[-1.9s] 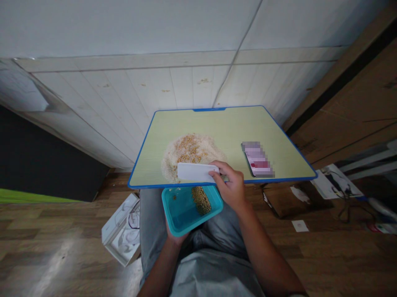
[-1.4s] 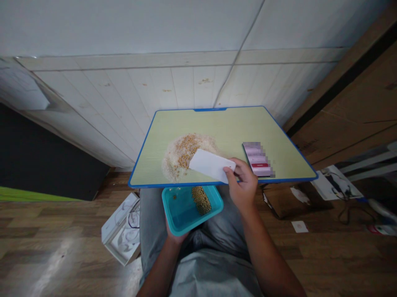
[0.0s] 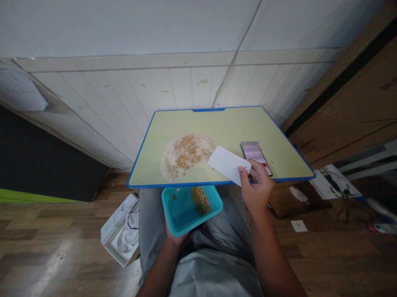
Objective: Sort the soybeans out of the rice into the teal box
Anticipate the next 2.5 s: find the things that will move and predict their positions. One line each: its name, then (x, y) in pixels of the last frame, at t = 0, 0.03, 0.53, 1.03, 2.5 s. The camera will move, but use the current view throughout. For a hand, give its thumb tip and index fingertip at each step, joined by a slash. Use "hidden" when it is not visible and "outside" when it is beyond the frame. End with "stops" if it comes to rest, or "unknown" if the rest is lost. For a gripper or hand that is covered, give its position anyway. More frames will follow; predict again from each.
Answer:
white plastic scraper card: (229, 165) (229, 165) (223, 167) (219, 163) (210, 166)
right hand: (239, 168)/(241, 163) (239, 168)/(241, 163) (234, 170)/(234, 165) (230, 165)/(231, 160) (222, 166)/(221, 162)

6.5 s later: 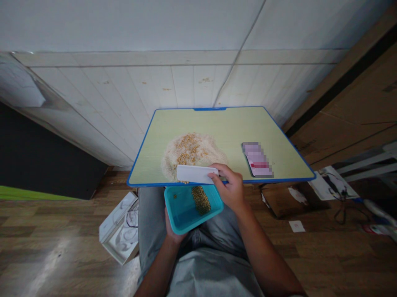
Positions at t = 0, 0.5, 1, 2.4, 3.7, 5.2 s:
white plastic scraper card: (197, 174) (205, 169) (197, 175) (205, 169) (217, 162) (205, 162)
right hand: (210, 173)/(206, 170) (219, 171)/(218, 167) (210, 177)/(209, 172) (217, 171)/(217, 165) (228, 165)/(228, 160) (216, 164)/(216, 159)

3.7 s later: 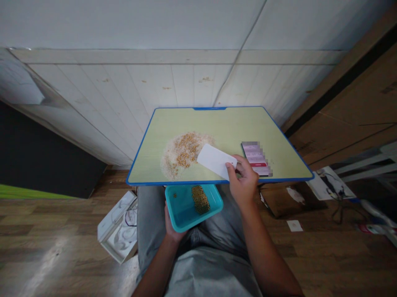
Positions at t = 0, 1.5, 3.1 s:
white plastic scraper card: (216, 161) (204, 161) (201, 169)
right hand: (227, 164)/(228, 159) (215, 163)/(215, 158) (213, 169)/(212, 164)

